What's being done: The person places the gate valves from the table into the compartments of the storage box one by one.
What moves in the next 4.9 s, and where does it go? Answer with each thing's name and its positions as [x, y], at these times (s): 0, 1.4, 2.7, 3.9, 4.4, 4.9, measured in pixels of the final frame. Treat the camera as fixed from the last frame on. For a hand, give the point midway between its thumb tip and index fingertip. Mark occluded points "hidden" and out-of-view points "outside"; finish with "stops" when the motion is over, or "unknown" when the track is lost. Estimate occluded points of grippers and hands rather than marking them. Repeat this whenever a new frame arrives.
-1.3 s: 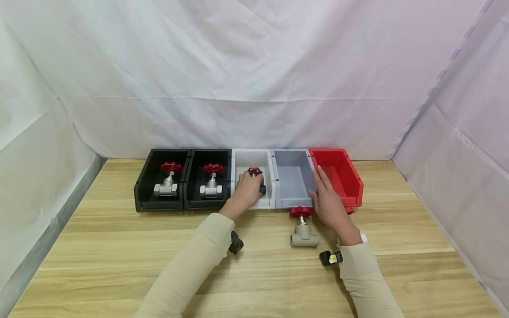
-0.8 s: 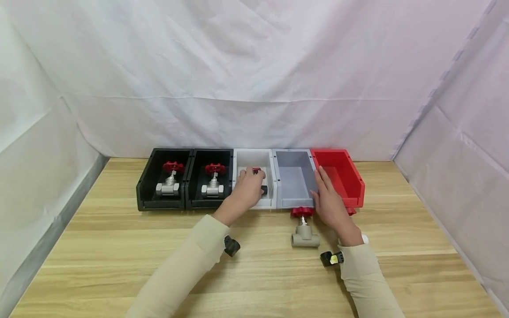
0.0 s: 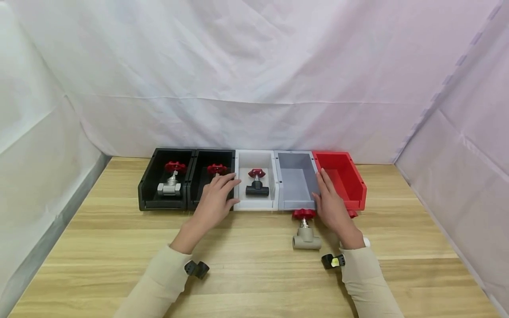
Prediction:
right hand: [315, 186] [318, 186] [316, 227] [300, 244] [299, 245] [297, 247]

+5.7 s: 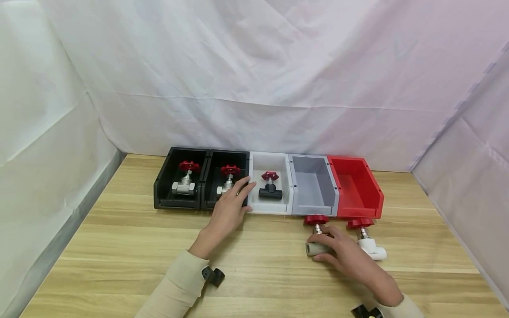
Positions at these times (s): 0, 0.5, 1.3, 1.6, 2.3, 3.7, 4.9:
beige gate valve with red handwheel: [318, 239] [318, 240] [319, 232] [320, 225] [320, 208] [310, 186] [305, 185]
right hand: [312, 252] [312, 253] [314, 246] [315, 240] [315, 223] [305, 199] [300, 196]

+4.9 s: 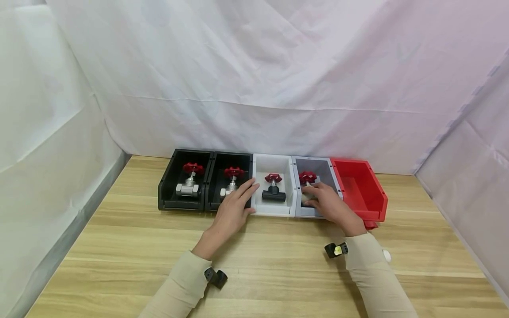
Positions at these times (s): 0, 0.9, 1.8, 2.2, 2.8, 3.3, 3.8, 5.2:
right hand: [304, 198] [304, 199] [303, 199] [304, 199] [306, 201] [319, 207] [342, 224] [371, 252]

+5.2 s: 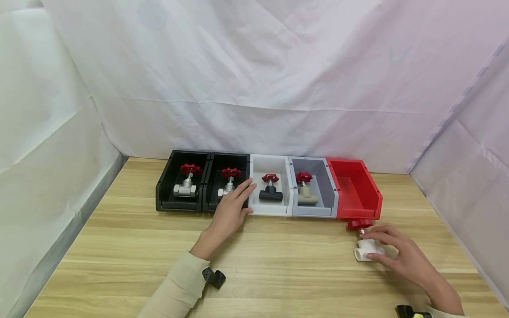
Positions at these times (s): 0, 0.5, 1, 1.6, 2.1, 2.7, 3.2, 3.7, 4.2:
white gate valve with red handwheel: [366, 244] [365, 243] [364, 242] [365, 242] [366, 244] [366, 245] [366, 245] [368, 239] [365, 230]
right hand: [367, 250] [364, 254] [358, 257] [360, 260] [361, 259] [362, 261] [363, 259] [365, 253] [366, 246]

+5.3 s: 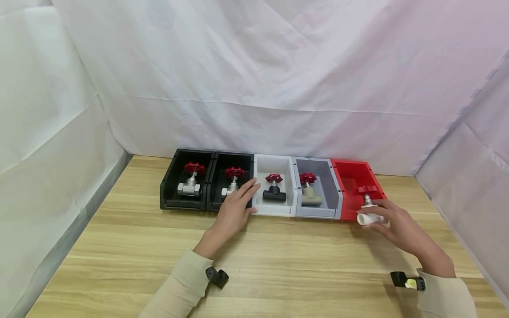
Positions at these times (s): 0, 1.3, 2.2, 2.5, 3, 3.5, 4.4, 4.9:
white gate valve with red handwheel: [368, 208] [361, 194] [356, 192] [353, 193] stops
right hand: [365, 223] [358, 207] [352, 204] stops

